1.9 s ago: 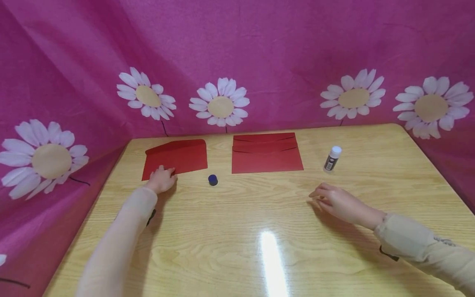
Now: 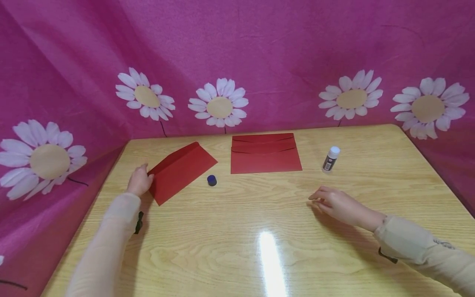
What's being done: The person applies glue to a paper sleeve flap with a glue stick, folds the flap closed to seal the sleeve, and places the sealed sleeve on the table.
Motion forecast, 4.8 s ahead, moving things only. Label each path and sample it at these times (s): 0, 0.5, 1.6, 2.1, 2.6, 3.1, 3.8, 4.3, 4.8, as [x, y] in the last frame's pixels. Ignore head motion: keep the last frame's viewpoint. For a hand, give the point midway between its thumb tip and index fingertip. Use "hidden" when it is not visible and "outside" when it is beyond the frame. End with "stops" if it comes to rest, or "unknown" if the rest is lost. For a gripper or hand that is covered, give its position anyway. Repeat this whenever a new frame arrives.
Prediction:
red paper envelope: [182, 172] [181, 172] [187, 157] [218, 162] [256, 182] [271, 206] [272, 217] stops
left hand: [157, 167] [156, 172] [156, 152] [185, 151] [223, 162] [241, 180] [242, 191] [243, 193] [246, 192]
right hand: [312, 200] [312, 200] [312, 199] [311, 199] [309, 199] [305, 204] [301, 207] stops

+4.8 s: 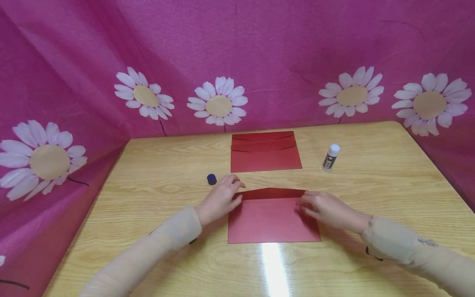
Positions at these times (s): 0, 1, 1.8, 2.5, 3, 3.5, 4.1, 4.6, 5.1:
left hand: [246, 191] [253, 210] stops
right hand: [299, 206] [293, 206] [292, 204] [298, 193] [317, 177] [331, 168] [329, 159] [328, 158] [321, 156]

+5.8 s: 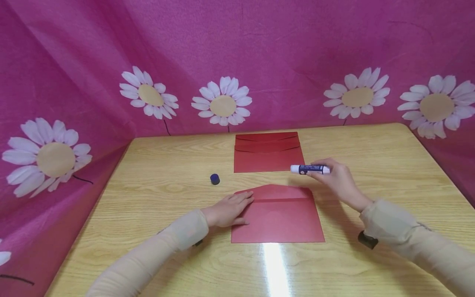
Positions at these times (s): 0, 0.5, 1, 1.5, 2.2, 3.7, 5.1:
glue stick: [310, 169] [296, 179] [281, 192] [270, 199] [266, 200] [277, 201] [279, 201]
right hand: [310, 168] [295, 175] [279, 189] [270, 197] [264, 199] [276, 201] [276, 199]

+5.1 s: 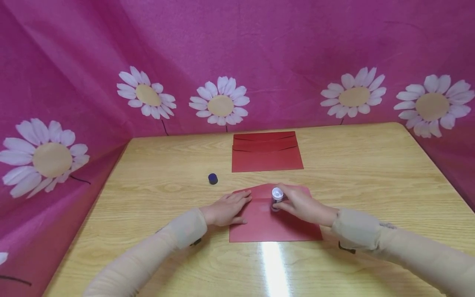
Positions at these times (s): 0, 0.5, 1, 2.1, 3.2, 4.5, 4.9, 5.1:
glue stick: [276, 200] [286, 200] [293, 201] [295, 200] [331, 172] [340, 169] stops
right hand: [274, 198] [285, 201] [294, 200] [298, 195] [330, 170] [337, 168] [352, 160] [347, 159]

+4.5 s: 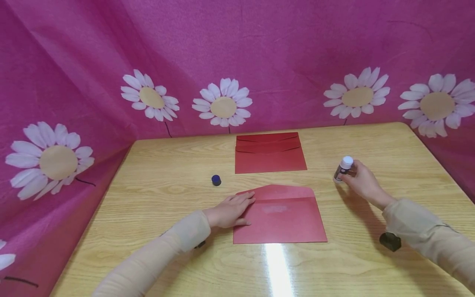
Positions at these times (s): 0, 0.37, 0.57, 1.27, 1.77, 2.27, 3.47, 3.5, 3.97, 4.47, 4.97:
right hand: [341, 168] [356, 161] [351, 159] [300, 188] [296, 200] [295, 198] [293, 211] [293, 211] [293, 212] [280, 215] [269, 222]

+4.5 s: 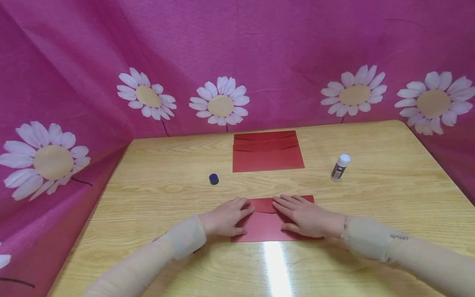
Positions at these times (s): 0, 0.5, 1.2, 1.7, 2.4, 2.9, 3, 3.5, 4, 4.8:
left hand: [254, 217] [254, 217] [254, 217] [254, 217] [254, 217] [253, 217] [253, 217] [253, 217] [248, 204] [235, 210]
right hand: [277, 213] [266, 221] [289, 219] [280, 223] [258, 222] unknown

